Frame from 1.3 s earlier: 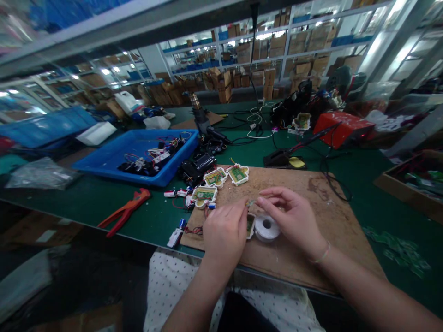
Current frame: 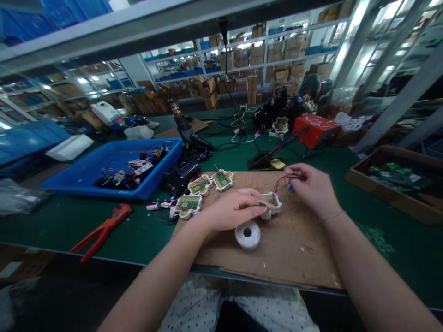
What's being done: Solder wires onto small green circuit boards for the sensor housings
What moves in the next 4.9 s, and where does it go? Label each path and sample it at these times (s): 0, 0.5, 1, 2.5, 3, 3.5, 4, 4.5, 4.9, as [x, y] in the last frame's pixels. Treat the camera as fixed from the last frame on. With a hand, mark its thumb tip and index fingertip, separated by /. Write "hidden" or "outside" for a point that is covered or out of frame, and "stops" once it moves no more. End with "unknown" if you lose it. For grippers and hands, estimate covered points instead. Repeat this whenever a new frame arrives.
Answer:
white housing with green circuit board and wired battery: [271, 204] [259, 210] stops
black plastic housing with wires: [186, 174] [186, 174] [186, 174] [213, 237] [216, 238] [218, 243] [206, 235] [196, 227] [197, 230]
small green circuit board: hidden [240, 211] [240, 211] [240, 211] [240, 211] [240, 211] [240, 211] [247, 223] [253, 234]
left hand: [263, 209]/[276, 211] [229, 233]/[239, 207] [168, 181]/[166, 175] [190, 253]/[189, 235] [191, 253]/[199, 239] [189, 251]/[195, 250] [187, 241]/[185, 239] [217, 260]/[207, 233] [227, 248]/[232, 252]
right hand: [290, 177]/[285, 172] [278, 222]/[268, 185] [278, 175]/[284, 164] [209, 250]/[207, 252] [209, 258]/[209, 261] [236, 287]/[231, 291] [290, 259]/[291, 256] [252, 210]/[249, 198] [259, 233]/[252, 226]

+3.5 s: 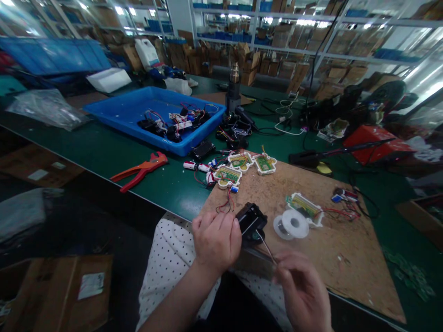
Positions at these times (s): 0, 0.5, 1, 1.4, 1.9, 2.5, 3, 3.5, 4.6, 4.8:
black plastic housing with wires: [251, 222] [239, 211] [248, 201] [255, 204] stops
black and red soldering iron: [360, 147] [360, 147] [360, 147] [360, 147] [360, 147] [360, 147] [360, 147] [360, 147] [439, 191] outside
small green circuit board: [289, 202] [289, 202] [295, 216] [299, 228] [292, 230] [294, 233] stops
left hand: [234, 220]/[235, 220] [231, 210]/[225, 207] [269, 239]/[270, 212] [277, 232]/[279, 237] [282, 235]/[291, 236] [289, 233]/[291, 239] [290, 237]/[294, 242] stops
right hand: [281, 269]/[278, 272] [349, 267]/[349, 264] [311, 206]/[308, 192] [311, 230]/[307, 221] [303, 232]/[300, 227] [303, 233]/[300, 228] [304, 231]/[306, 218] [363, 181]/[368, 175] outside/[414, 186] [442, 210]/[411, 218]

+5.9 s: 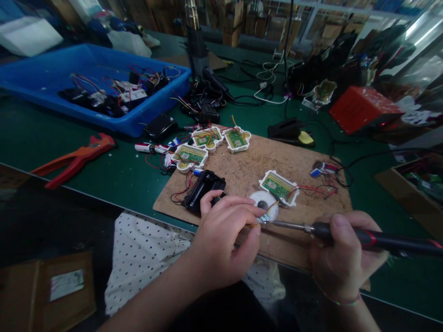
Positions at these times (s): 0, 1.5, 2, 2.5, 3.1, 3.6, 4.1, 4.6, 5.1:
black and red soldering iron: [360, 238] [364, 239] [339, 237] [313, 237] [315, 238] [313, 237] [372, 231] [363, 244] [357, 243]
left hand: [254, 226]/[258, 232] [255, 226]/[259, 231] [254, 226]/[259, 231] [249, 220]/[250, 196] [252, 212]/[254, 218] [257, 225]/[260, 232] [254, 223]/[258, 229] stops
right hand: [333, 216]/[332, 230] [345, 219]/[343, 231] [299, 215]/[311, 197] [272, 216]/[287, 192] [273, 215]/[287, 192] [272, 216]/[285, 192] [401, 235]/[343, 208] [343, 227]/[327, 234] [335, 224]/[320, 232]

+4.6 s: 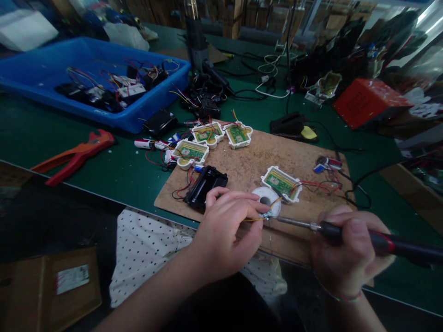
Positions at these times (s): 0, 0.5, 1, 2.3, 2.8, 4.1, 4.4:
black and red soldering iron: [374, 241] [368, 239] [367, 239] [316, 233] [317, 233] hidden [382, 237]
left hand: [257, 220]/[260, 226] [258, 221]/[259, 225] [257, 221]/[260, 226] [257, 221]/[260, 227] [256, 219]/[268, 214] [257, 216]/[259, 222] [257, 216]/[259, 222]
right hand: [350, 223]/[332, 230] [341, 219]/[325, 228] [341, 219]/[327, 230] [277, 213]/[290, 189] [274, 214]/[289, 187] unknown

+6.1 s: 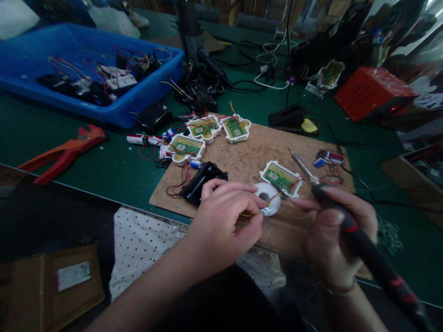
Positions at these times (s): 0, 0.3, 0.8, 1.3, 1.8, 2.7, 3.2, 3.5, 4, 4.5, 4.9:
black and red soldering iron: [354, 232] [313, 230] [316, 232] [316, 231] [315, 230] [315, 227] [384, 227] [369, 232] [359, 230] [362, 231] [383, 234]
left hand: [256, 213]/[259, 219] [257, 213]/[259, 220] [239, 208]/[239, 201] [254, 210]/[257, 215] [252, 208]/[255, 216] [254, 215]/[256, 220] stops
right hand: [317, 209]/[320, 192] [272, 212]/[285, 184] [272, 212]/[286, 185] [272, 212]/[286, 185] [271, 212]/[284, 186] [273, 211]/[293, 182] [397, 223]/[353, 218] [354, 221]/[335, 226] [341, 215]/[325, 222] [343, 217]/[327, 222] [371, 222]/[351, 226]

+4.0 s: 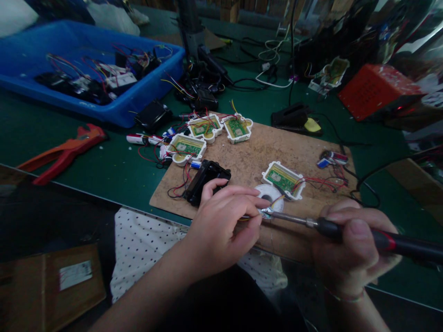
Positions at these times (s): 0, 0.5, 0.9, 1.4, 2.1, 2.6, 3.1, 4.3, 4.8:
white housing with green circuit board and wired battery: [284, 181] [284, 181] [284, 181] [284, 181] [284, 181] [284, 181] [297, 169] hidden outside
black plastic housing with wires: [207, 180] [207, 180] [207, 180] [207, 180] [207, 180] [207, 180] [214, 194] hidden outside
black and red soldering iron: [370, 238] [374, 239] [396, 242] [380, 129] [371, 70] [382, 58] stops
small green circuit board: [267, 213] [267, 213] [266, 213] [267, 212] [266, 212] [269, 203] hidden hidden hidden
left hand: [254, 218]/[258, 223] [253, 218]/[257, 224] [255, 217]/[258, 223] [247, 216]/[257, 222] [246, 213]/[255, 220] [248, 218]/[258, 204] [233, 174]/[232, 191] unknown
right hand: [348, 219]/[331, 226] [351, 222]/[334, 227] [380, 227]/[359, 231] unknown

